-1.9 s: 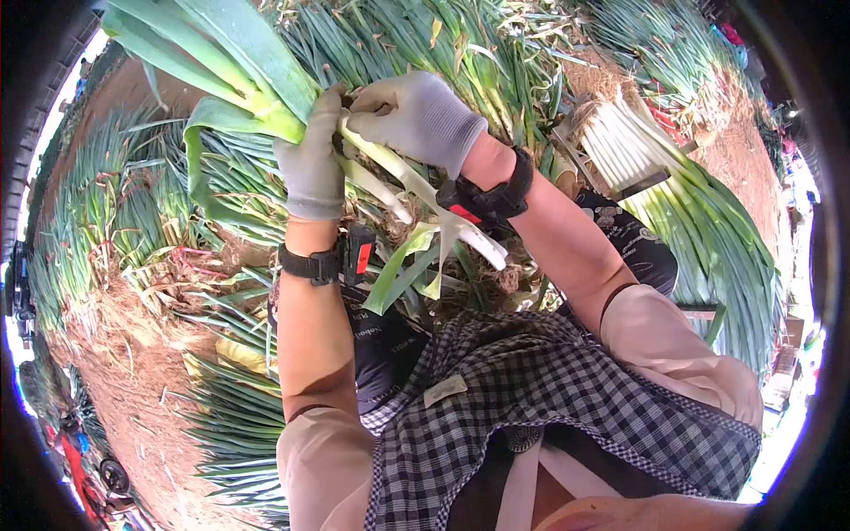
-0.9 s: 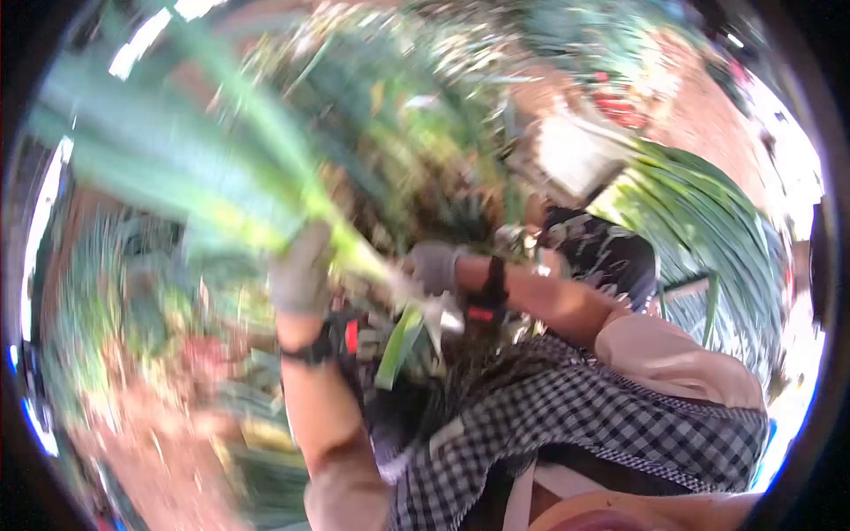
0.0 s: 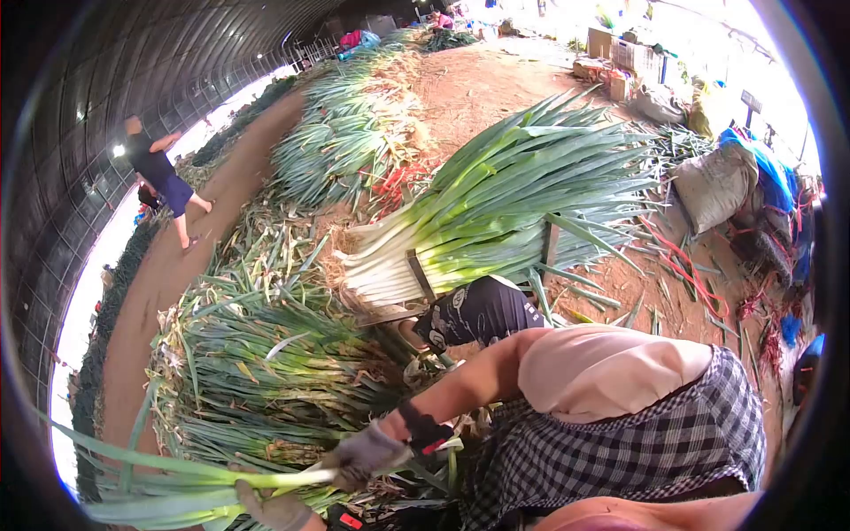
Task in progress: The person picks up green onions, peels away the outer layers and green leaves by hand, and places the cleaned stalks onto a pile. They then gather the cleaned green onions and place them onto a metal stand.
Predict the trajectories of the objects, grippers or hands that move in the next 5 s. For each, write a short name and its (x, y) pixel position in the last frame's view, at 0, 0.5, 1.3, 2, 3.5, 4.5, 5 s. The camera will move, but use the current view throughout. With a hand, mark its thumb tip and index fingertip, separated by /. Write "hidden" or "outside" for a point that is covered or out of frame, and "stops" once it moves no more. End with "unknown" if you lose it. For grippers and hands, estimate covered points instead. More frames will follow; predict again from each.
pair of long green onions: (263, 486) (260, 507) outside (256, 525) (260, 519) outside outside
left hand: (238, 485)/(234, 467) (233, 491)/(234, 481) (224, 527)/(219, 515) (242, 519)/(233, 513) (240, 505)/(239, 506) outside outside
right hand: (332, 479)/(333, 484) (323, 518)/(332, 513) (332, 514)/(326, 513) (370, 482)/(359, 486) (376, 474)/(368, 457) (429, 433)/(397, 422) (372, 504)/(360, 504)

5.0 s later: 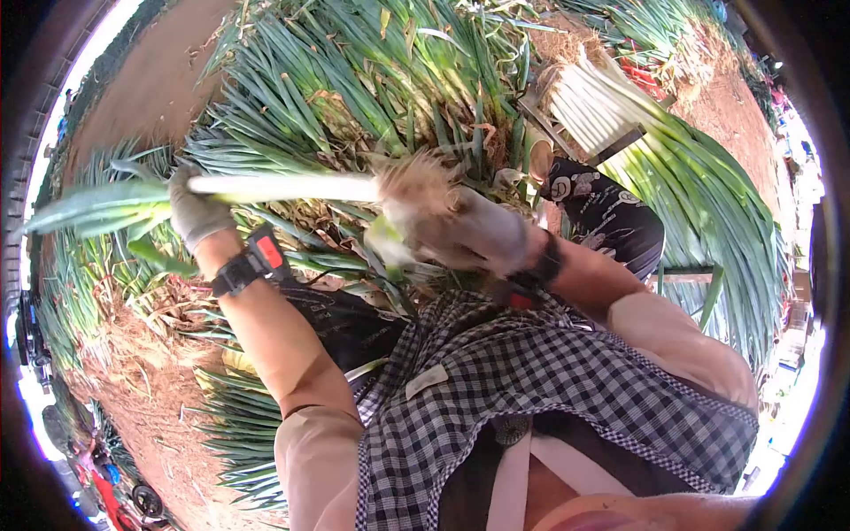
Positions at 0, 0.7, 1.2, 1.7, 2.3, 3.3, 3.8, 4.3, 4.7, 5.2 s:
pair of long green onions: (210, 189) (224, 158) (409, 38) (546, 46) (483, 64) (493, 49) hidden hidden (759, 119) (721, 94)
left hand: (183, 165)/(184, 170) (195, 146)/(198, 144) (401, 41)/(403, 35) outside unknown
right hand: (420, 243)/(395, 226) (472, 223)/(471, 204) (455, 19)/(407, 15) (540, 23)/(473, 4) (467, 61)/(429, 50) (475, 193)/(464, 119) unknown

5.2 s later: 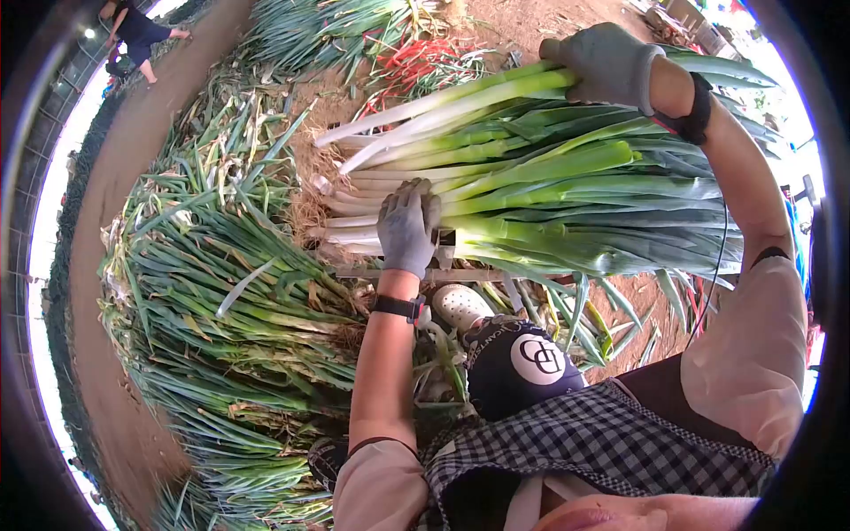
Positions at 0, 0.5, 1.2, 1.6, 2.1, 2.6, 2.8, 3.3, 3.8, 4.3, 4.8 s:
pair of long green onions: (505, 85) (534, 93) (498, 200) (498, 200) (477, 202) (503, 194) (515, 193) (500, 189) stops
left hand: (431, 200)/(426, 182) (439, 200)/(430, 183) (391, 227)/(389, 218) (382, 220)/(382, 204) (376, 194)/(365, 176) (396, 188)/(387, 191) (396, 187)/(391, 189) (400, 189)/(392, 190) (369, 201)/(358, 196) (404, 225)/(387, 197) (249, 455)/(240, 443)
right hand: (579, 90)/(560, 61) (682, 109)/(655, 59) (550, 221)/(548, 185) (538, 222)/(535, 183) (519, 212)/(493, 187) (537, 209)/(524, 168) (552, 210)/(541, 169) (676, 205)/(685, 179) (614, 301)/(618, 280) (562, 298)/(562, 275) (508, 433)/(498, 422)

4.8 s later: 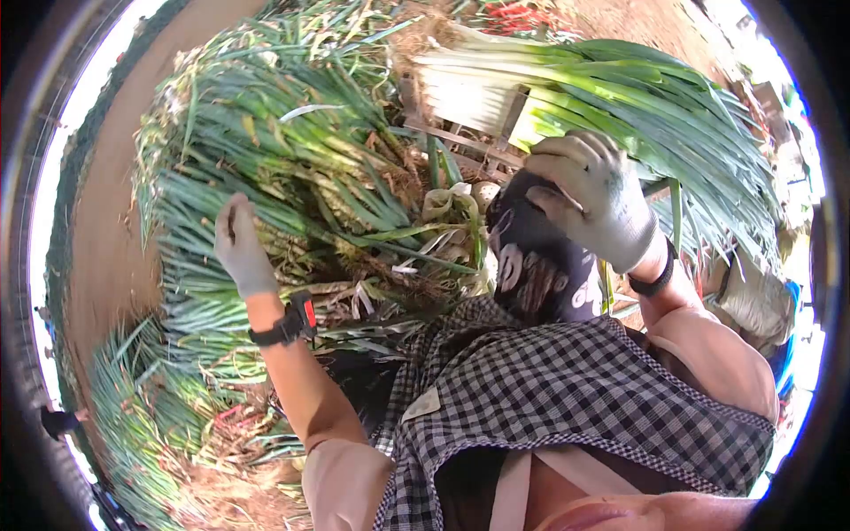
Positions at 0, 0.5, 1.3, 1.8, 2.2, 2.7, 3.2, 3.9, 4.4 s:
thick green onion: hidden (303, 264) (303, 265) (332, 265) (336, 290) (301, 326) (294, 340) (297, 338) (286, 324)
left hand: (243, 202)/(240, 194) (193, 371)/(198, 360) (263, 315)/(268, 306) (346, 287)/(350, 288) (419, 303)/(417, 299) (276, 323)/(270, 309) (274, 330)/(269, 321) (272, 344)/(267, 326) (299, 320)/(297, 308)
right hand: (542, 192)/(535, 166) (351, 284)/(357, 266) (348, 305)/(354, 280) (311, 280)/(310, 251) (323, 296)/(316, 268) (303, 340)/(293, 311) (428, 326)/(432, 304) (319, 323)/(323, 318) (286, 328)/(269, 296)

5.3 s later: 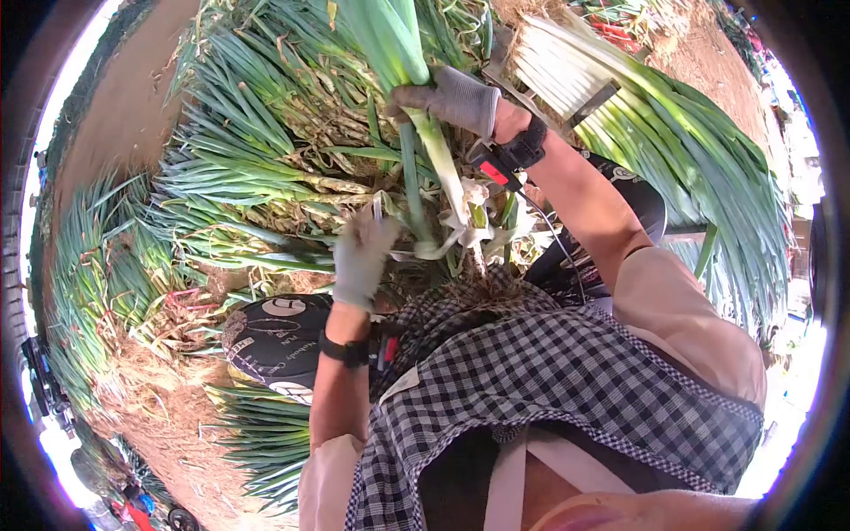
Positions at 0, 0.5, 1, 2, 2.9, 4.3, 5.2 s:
thick green onion: (417, 104) (419, 134) (362, 201) (171, 224) (156, 265) (184, 233) (187, 221)
slender unpeeled green onion: hidden hidden hidden hidden (265, 185) (265, 151) (267, 144)
left hand: (392, 221)/(386, 221) (404, 160)/(413, 146) (397, 199)/(403, 201) (141, 193)/(151, 207) (147, 256)/(148, 233) (190, 212)/(190, 209) (195, 197)/(198, 194)
right hand: (395, 102)/(404, 115) (405, 112)/(377, 106) (400, 233)/(379, 224) (331, 264)/(355, 251) (346, 192)/(366, 180) (330, 191)/(341, 172) (327, 154)/(347, 151)

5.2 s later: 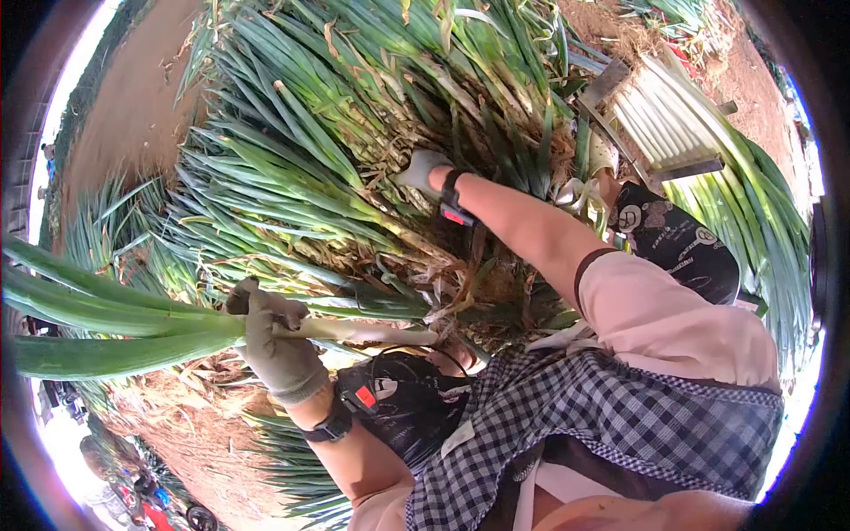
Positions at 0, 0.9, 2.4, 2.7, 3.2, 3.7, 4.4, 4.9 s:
thick green onion: (246, 327) (250, 323) (254, 328) (255, 323) (254, 331) (257, 321) (287, 328) (440, 328)
green onion with dry brown leaf: hidden hidden (406, 129) (406, 129) (389, 125) (349, 206) (354, 272) (481, 267)
left hand: (250, 291)/(253, 280) (264, 299)/(257, 280) (259, 304)/(258, 280) (266, 300)/(261, 277) (255, 296)/(264, 298) (273, 302)/(264, 275) (310, 299)/(300, 278) (484, 294)/(468, 280)
right hand: (398, 179)/(419, 175) (367, 193)/(384, 176) (477, 192)/(487, 184) (441, 187)/(450, 156) (436, 189)/(447, 172) (444, 266)/(448, 238) (484, 372)/(469, 329) (531, 296)/(525, 257)

